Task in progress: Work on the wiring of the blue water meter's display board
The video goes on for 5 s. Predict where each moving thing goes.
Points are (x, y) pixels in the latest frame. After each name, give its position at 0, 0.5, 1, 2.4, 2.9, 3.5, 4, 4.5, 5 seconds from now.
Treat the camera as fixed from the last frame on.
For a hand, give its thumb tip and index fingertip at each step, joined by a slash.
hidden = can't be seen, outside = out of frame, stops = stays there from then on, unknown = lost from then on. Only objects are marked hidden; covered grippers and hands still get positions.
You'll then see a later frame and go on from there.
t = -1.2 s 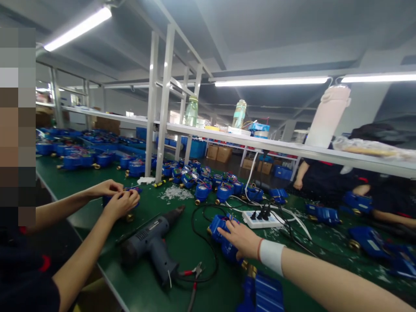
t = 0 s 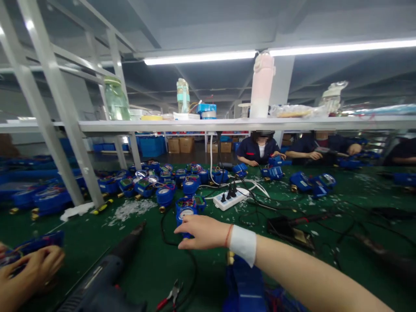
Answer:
blue water meter: (244, 288) (244, 288) (244, 288) (252, 306) (262, 305) (271, 300) (255, 290) (253, 288) outside
LCD display board in blue holder: hidden (291, 304) (291, 304) (298, 298) (285, 280) (299, 281) (301, 282) stops

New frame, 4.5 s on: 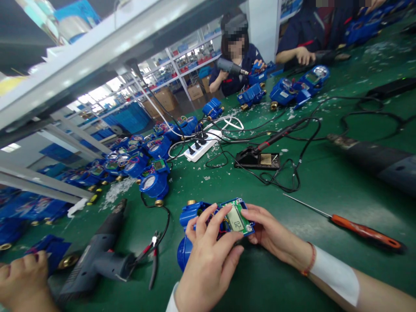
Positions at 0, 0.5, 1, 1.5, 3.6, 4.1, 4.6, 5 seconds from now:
blue water meter: (192, 234) (203, 250) (206, 247) (192, 234) hidden (198, 227) (203, 235) (205, 240)
LCD display board in blue holder: (237, 218) (239, 216) (241, 213) (239, 213) (241, 212) stops
left hand: (231, 243)/(243, 239) (221, 214)/(220, 201) (203, 210)/(208, 214) (230, 229)/(229, 222) unknown
right hand: (241, 210)/(234, 211) (242, 211)/(239, 200) (242, 209)/(241, 196) (242, 205)/(238, 201) (243, 209)/(243, 195) stops

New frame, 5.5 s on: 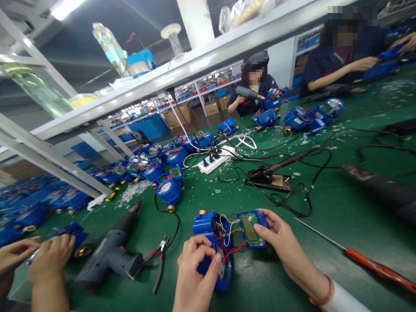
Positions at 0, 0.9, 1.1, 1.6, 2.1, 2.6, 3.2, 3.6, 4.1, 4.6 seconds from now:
blue water meter: (211, 243) (206, 246) (205, 245) (206, 245) (207, 243) (207, 242) (207, 250) (211, 248) (216, 250) (219, 252)
LCD display board in blue holder: (252, 229) (251, 237) (249, 235) (246, 231) (242, 225) (243, 226) (251, 234) (252, 235) (260, 246) (263, 255)
left hand: (215, 254)/(216, 261) (228, 265)/(234, 262) (228, 262)/(232, 260) (222, 253)/(225, 255) (220, 248)/(223, 251) (218, 246)/(221, 248) (236, 238)/(243, 238) (229, 236)/(237, 239) (228, 244)/(235, 247) (227, 246)/(234, 251)
right hand: (254, 223)/(255, 213) (262, 232)/(257, 211) (255, 249)/(247, 249) (248, 240)/(244, 245) (244, 235)/(234, 232) (242, 231)/(240, 238) (251, 227)/(250, 231) (250, 228)/(249, 233) (258, 229)/(254, 229) (254, 233)/(247, 230)

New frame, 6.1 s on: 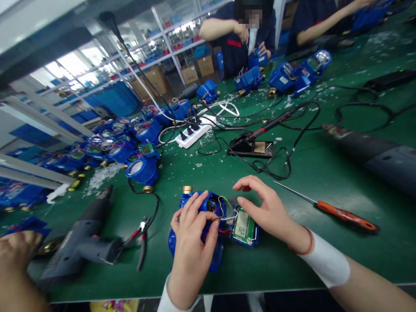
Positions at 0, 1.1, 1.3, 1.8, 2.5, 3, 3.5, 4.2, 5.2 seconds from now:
blue water meter: (198, 229) (196, 230) (196, 230) (196, 227) (200, 229) (204, 232) (209, 234) (207, 236) (203, 244)
LCD display board in blue holder: (244, 226) (243, 230) (243, 228) (245, 228) (246, 225) (248, 224) (250, 231) (249, 233) (252, 222)
left hand: (210, 220)/(217, 222) (214, 219)/(219, 220) (217, 224)/(223, 224) (220, 220)/(223, 232) (213, 221)/(215, 227) (207, 220)/(207, 227) (221, 219)/(221, 198) (205, 214)/(211, 220) (217, 193)/(217, 206)
right hand: (239, 201)/(235, 195) (228, 212)/(229, 217) (229, 207)/(230, 214) (231, 204)/(232, 211) (236, 247)/(239, 193) (242, 241)/(244, 199) (245, 249)/(249, 207) (246, 245)/(251, 221) (245, 244)/(254, 200)

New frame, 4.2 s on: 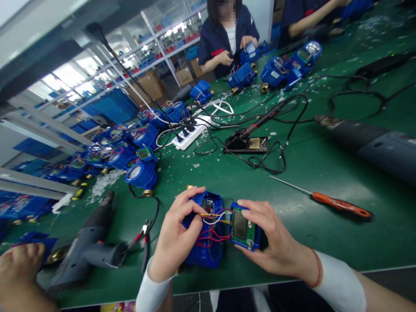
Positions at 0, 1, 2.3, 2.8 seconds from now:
LCD display board in blue holder: (244, 228) (247, 217) stops
left hand: (201, 213)/(207, 218) (212, 191)/(212, 204) (214, 200)/(214, 187) (210, 196)/(213, 190)
right hand: (243, 240)/(244, 216) (241, 238)/(249, 196) stops

